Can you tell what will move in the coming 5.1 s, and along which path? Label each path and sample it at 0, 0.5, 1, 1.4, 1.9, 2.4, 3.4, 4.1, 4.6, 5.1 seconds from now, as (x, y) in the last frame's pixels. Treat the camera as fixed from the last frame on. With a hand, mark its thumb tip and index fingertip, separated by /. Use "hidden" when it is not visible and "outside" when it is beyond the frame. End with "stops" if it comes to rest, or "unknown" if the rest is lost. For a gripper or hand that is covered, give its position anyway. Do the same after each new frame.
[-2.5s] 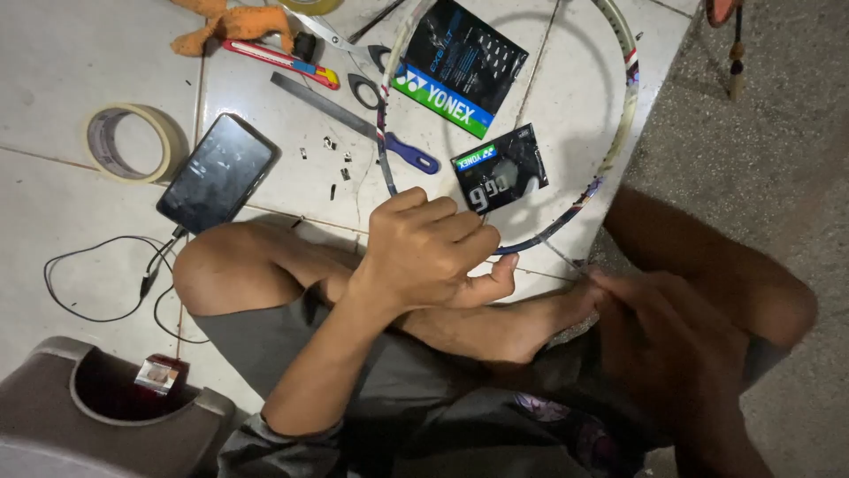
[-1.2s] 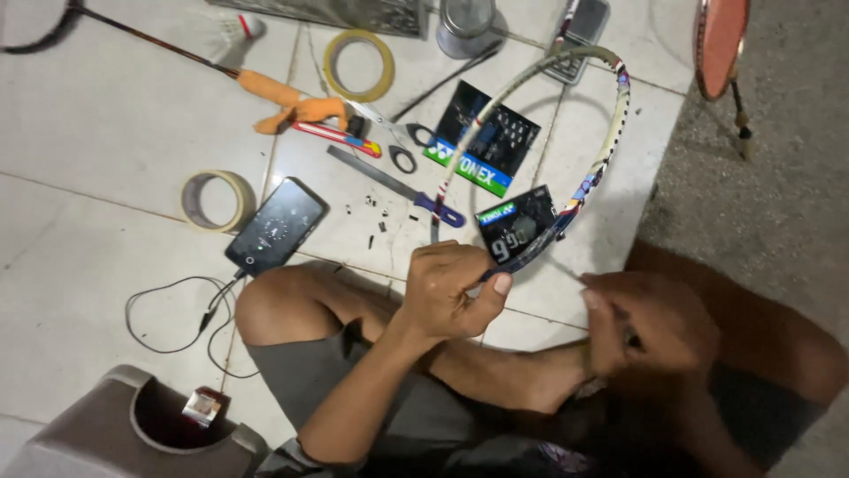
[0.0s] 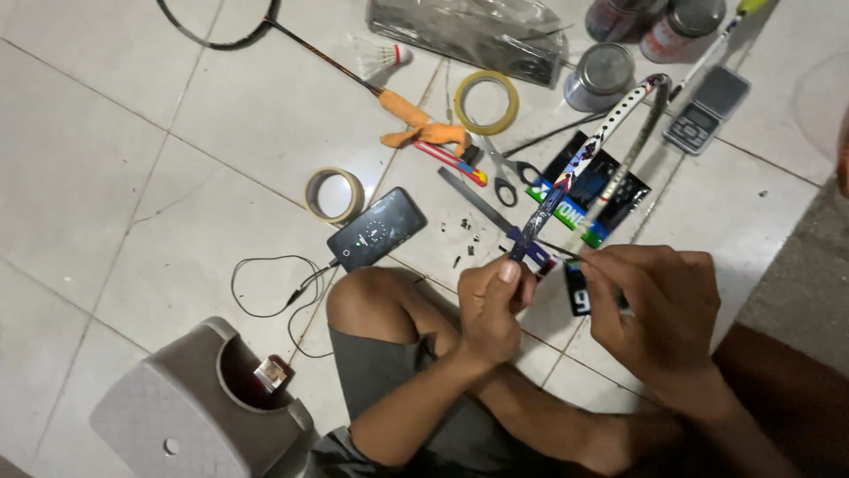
white and navy unstrung badminton racket: (613, 119) (576, 108) (572, 110) (572, 110) (600, 122) (668, 162) (668, 159) (654, 153) (617, 160) (605, 166)
thin metal needle tool: (568, 254) (547, 239) (545, 233) (534, 227) (575, 239) (618, 329) (634, 301) (629, 309) (627, 313) (618, 321)
small black Yonex BG66 string packet: (578, 288) (578, 288) (578, 288) (578, 288) (578, 288) (578, 288) (578, 288) (578, 288) (578, 288) (617, 280)
left hand: (509, 263)/(533, 303) (489, 257)/(515, 298) (487, 256)/(513, 297) (488, 257)/(515, 298) (508, 265)/(525, 313) (552, 302)/(545, 338) (551, 300)/(549, 336) (542, 293)/(554, 327) (516, 265)/(521, 258) (515, 262)/(521, 256)
right hand: (592, 257)/(592, 256) (567, 232)/(553, 233) (576, 225)/(560, 229) (549, 227)/(540, 228) (597, 246)/(589, 246) (664, 343)/(634, 352) (665, 331)/(644, 311) (642, 277)/(627, 282) (636, 335)/(637, 330) (628, 337)/(626, 333)

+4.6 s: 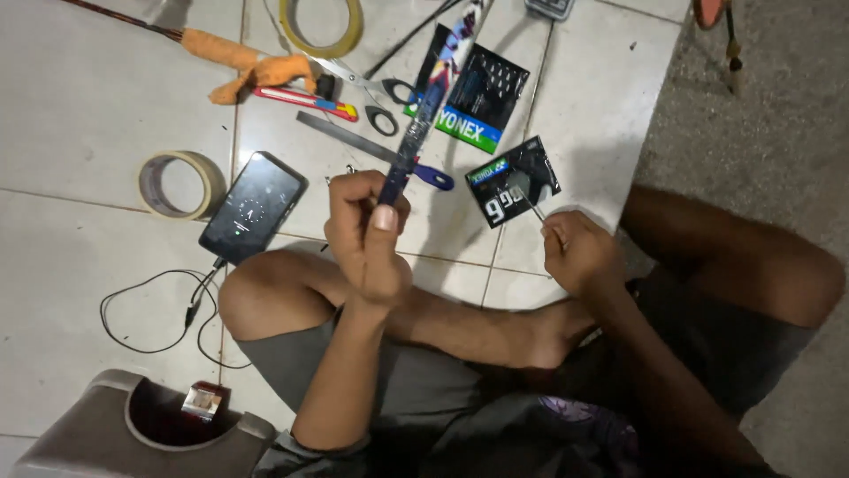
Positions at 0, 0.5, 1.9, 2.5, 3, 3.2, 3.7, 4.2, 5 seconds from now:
white and navy unstrung badminton racket: (458, 40) (448, 53) (459, 63) (637, 76) (806, 290) outside (800, 265) (793, 288) (755, 287)
thin metal needle tool: (536, 210) (530, 221) (522, 223) (691, 51) (790, 275) (823, 333) (630, 332) (622, 324) (613, 318)
left hand: (384, 207)/(392, 196) (383, 204)/(391, 193) (391, 203)/(401, 191) (466, 282)/(478, 241) (453, 226)/(518, 202) (656, 247)/(734, 261) (615, 250)/(640, 270) (640, 283)/(629, 305) (603, 221)/(620, 263)
right hand: (549, 229)/(549, 224) (542, 234)/(540, 230) (536, 230)/(529, 226) (584, 91)/(577, 67) (709, 275)/(706, 246) (772, 353)/(831, 327) (635, 367)/(631, 361) (622, 351)/(628, 346) (613, 347)/(617, 343)

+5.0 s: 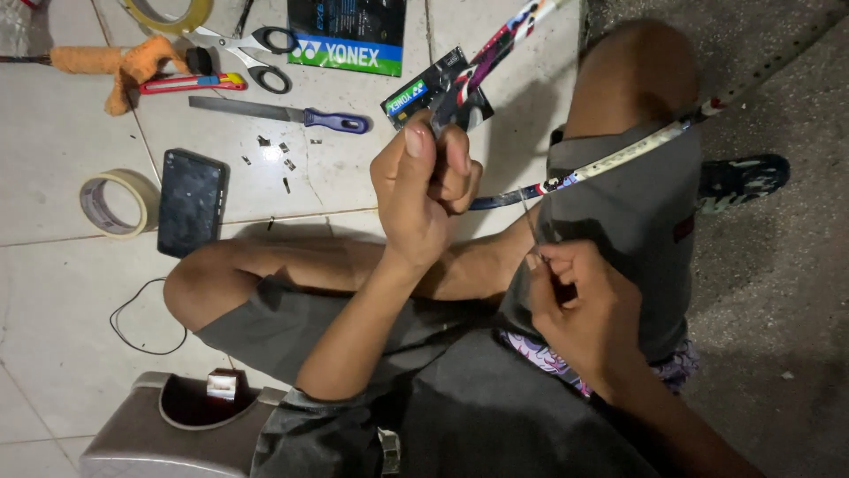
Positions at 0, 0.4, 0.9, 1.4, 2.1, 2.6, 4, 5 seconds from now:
white and navy unstrung badminton racket: (624, 154) (628, 150) (612, 145) (597, 149) (581, 158) (574, 152) (585, 156) (570, 151)
thin metal needle tool: (532, 231) (538, 237) (526, 232) (518, 238) (516, 243) (522, 253) (522, 242) (519, 235)
left hand: (410, 128)/(466, 171) (415, 143)/(473, 181) (481, 299)/(495, 285) (534, 395)/(492, 343) (536, 402)/(491, 348) (518, 372)/(477, 329) (530, 406)/(483, 347) (447, 293)/(449, 290)
right hand: (538, 264)/(540, 259) (540, 266)/(539, 261) (536, 271)/(542, 259) (534, 300)/(546, 288) (544, 316)/(547, 264) (521, 292)/(536, 265) (522, 296)/(532, 273) (518, 297)/(537, 258)

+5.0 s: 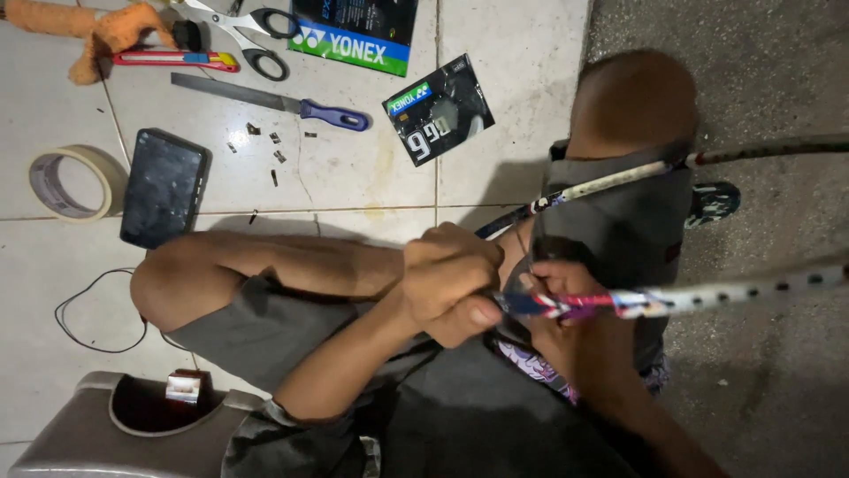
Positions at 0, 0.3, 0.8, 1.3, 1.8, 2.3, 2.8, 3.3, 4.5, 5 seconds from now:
white and navy unstrung badminton racket: (621, 178) (617, 182) (607, 183) (607, 180) (619, 178) (625, 178) (615, 180) (621, 177) (653, 157) outside
thin metal needle tool: (523, 247) (542, 252) (545, 240) (547, 241) (524, 249) (515, 254) (522, 257) (506, 268) (651, 224) hidden
left hand: (492, 311)/(475, 304) (553, 422)/(503, 359) (558, 434)/(538, 376) (545, 413)/(495, 349) (540, 392)/(494, 339) (504, 339)/(480, 310) (434, 218)/(456, 245) (384, 122)/(410, 183) (381, 102)/(409, 154) (301, 196)/(374, 135)
right hand: (518, 308)/(540, 271) (577, 280)/(568, 277) (598, 249)/(577, 265) (569, 272)/(574, 258) (539, 291)/(533, 272) (525, 285)/(522, 275) (525, 287)/(533, 274) (510, 295)/(514, 285) (593, 207)/(635, 215) (506, 20)/(591, 4)

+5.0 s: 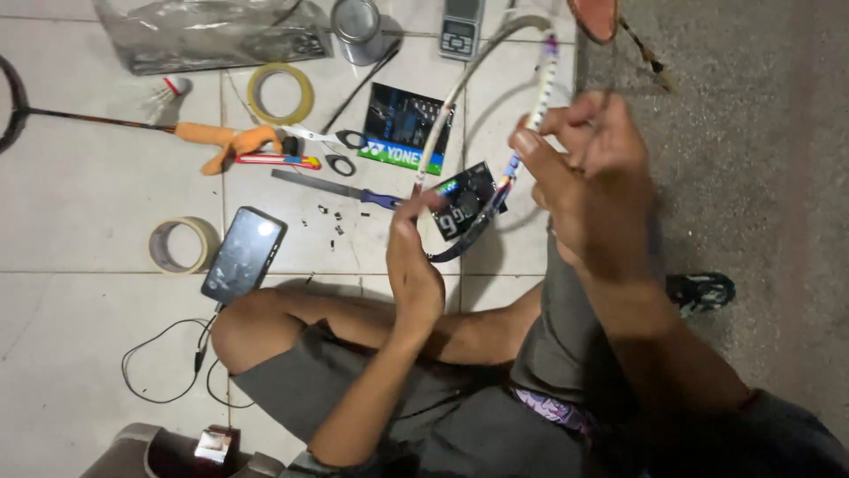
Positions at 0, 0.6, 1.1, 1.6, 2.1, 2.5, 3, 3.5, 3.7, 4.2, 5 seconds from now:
white and navy unstrung badminton racket: (541, 104) (494, 97) (504, 107) (452, 84) (449, 83) (445, 79) (429, 74) (391, 67) (383, 65) (392, 65) (459, 88)
thin metal needle tool: hidden hidden (509, 239) (482, 215) (476, 207) (464, 209) (462, 202) (420, 180) (408, 185) (415, 202) (481, 208)
left hand: (399, 227)/(437, 200) (431, 238)/(423, 265) (454, 237)/(414, 266) (404, 232)/(395, 268) (403, 232)/(394, 268) (401, 231)/(396, 265) (388, 231)/(401, 262) (370, 223)/(408, 260) (363, 224)/(411, 257) (370, 225)/(411, 264) (418, 242)/(403, 274)
right hand: (522, 134)/(563, 128) (543, 226)/(536, 210) (543, 252)/(530, 247) (491, 223)/(495, 215) (492, 213)/(492, 211) (478, 216)/(480, 218) (474, 212)/(475, 206) (431, 181)/(424, 177) (402, 186)/(394, 185) (430, 200)/(420, 195) (519, 218)/(498, 223)

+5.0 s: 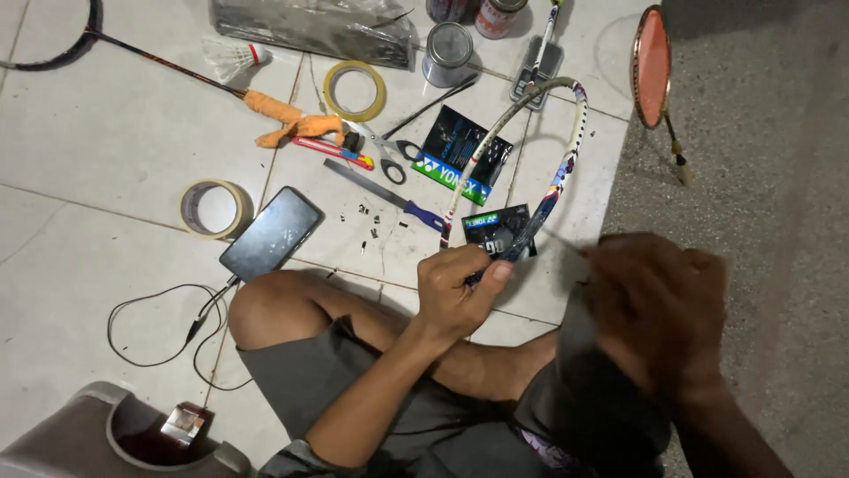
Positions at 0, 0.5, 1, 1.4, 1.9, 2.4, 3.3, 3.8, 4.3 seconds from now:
white and navy unstrung badminton racket: (577, 133) (600, 160) (610, 183) (487, 94) (464, 107) (454, 110) stops
thin metal needle tool: (573, 247) (605, 240) (635, 234) (657, 229) (619, 133) (623, 137) (569, 122) (640, 119) (694, 167)
left hand: (504, 264)/(470, 291) (523, 273)/(476, 294) (539, 281)/(485, 297) (414, 211)/(419, 255) (349, 204)/(362, 222) (372, 216)/(336, 224) (396, 27)/(395, 9) unknown
right hand: (608, 265)/(590, 264) (622, 273)/(613, 289) (638, 316)/(623, 303) (681, 245)/(666, 231) (632, 156)/(624, 155) (634, 159)/(630, 159) (585, 142)/(576, 142) (589, 127)/(593, 111) (639, 164)/(630, 173)

